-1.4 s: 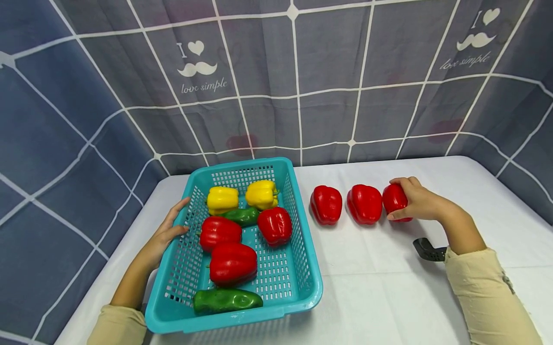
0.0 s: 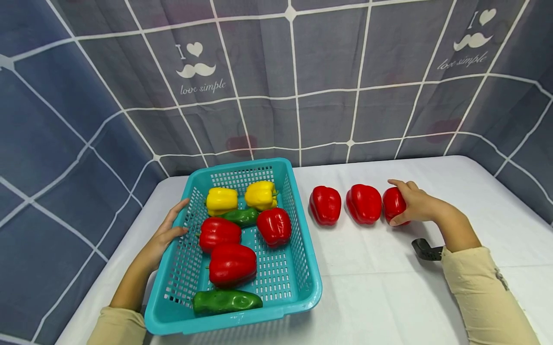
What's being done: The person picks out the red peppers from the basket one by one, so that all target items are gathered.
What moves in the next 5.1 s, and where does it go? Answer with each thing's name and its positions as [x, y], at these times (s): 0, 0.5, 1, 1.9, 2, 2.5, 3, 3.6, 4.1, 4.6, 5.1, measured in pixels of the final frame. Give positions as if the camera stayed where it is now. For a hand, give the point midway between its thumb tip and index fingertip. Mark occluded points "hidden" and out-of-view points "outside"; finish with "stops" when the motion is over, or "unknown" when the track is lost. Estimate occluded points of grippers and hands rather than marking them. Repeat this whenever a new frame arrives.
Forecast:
right hand: [390, 204] [389, 204] [384, 199] [328, 188] [320, 189] [284, 202] [266, 222] [268, 230] stops

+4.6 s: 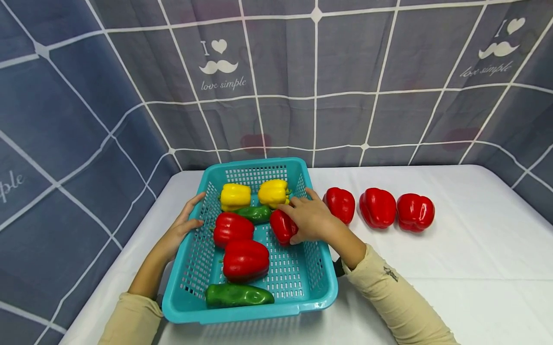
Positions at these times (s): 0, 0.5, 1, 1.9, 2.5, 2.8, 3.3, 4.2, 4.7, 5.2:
red bell pepper: [285, 226] [286, 226] [286, 222] [318, 209] [336, 214] [343, 214] [344, 225] [341, 241] stops
right hand: [283, 227] [282, 228] [281, 223] [314, 209] [335, 215] [340, 214] [340, 227] [334, 244] [336, 243] [339, 243]

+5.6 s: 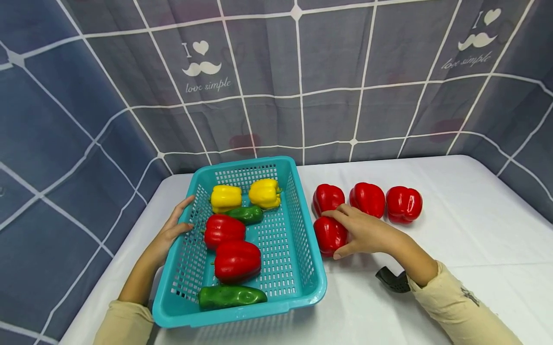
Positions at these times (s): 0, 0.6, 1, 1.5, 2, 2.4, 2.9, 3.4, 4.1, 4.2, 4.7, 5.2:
right hand: [329, 240] [330, 232] [323, 225] [310, 221] [287, 223] [259, 245] [240, 261] [238, 263] [239, 267] [239, 268] stops

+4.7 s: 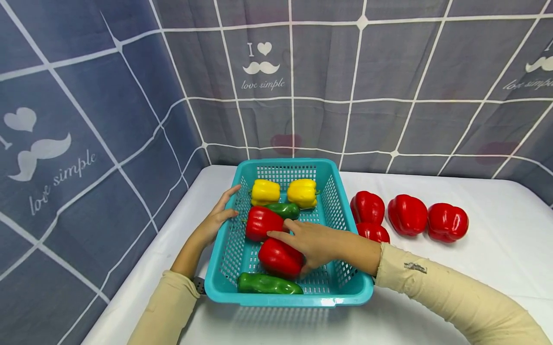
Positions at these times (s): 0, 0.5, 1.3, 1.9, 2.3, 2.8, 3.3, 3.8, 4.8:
large red bell pepper: [282, 258] [283, 258] [282, 252] [291, 239] [302, 234] [327, 218] [355, 211] [378, 218] [406, 227]
right hand: [281, 258] [283, 258] [282, 256] [290, 242] [301, 236] [330, 218] [361, 212] [384, 220] [412, 229]

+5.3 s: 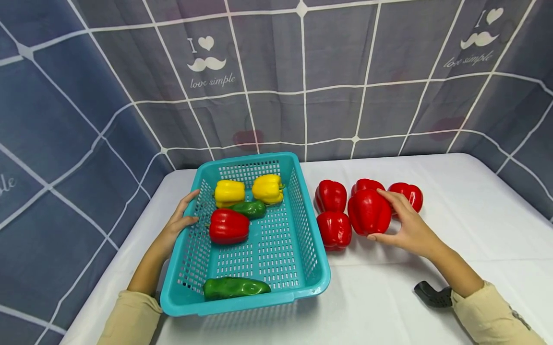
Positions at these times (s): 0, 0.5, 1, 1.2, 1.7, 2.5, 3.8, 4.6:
large red bell pepper: [370, 212] [370, 215] [369, 227] [368, 228] [368, 228] [368, 229] [362, 219] [362, 219]
right hand: [374, 215] [375, 217] [370, 230] [370, 231] [370, 232] [370, 231] [334, 201] [221, 195]

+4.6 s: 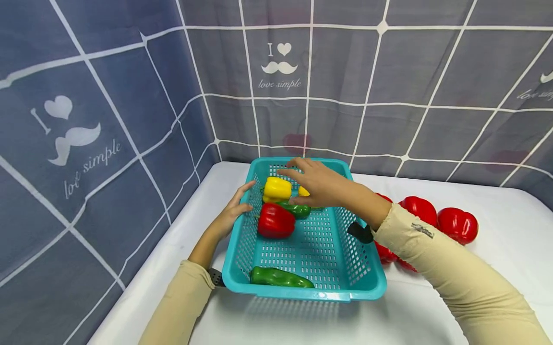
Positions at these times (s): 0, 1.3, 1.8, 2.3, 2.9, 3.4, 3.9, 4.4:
red bell pepper: [276, 221] [278, 223] [275, 225] [274, 230] [273, 230] [282, 230] [290, 227] [299, 222]
right hand: [282, 189] [274, 225] [271, 229] [269, 234] [269, 235] [280, 235] [288, 231] [297, 225]

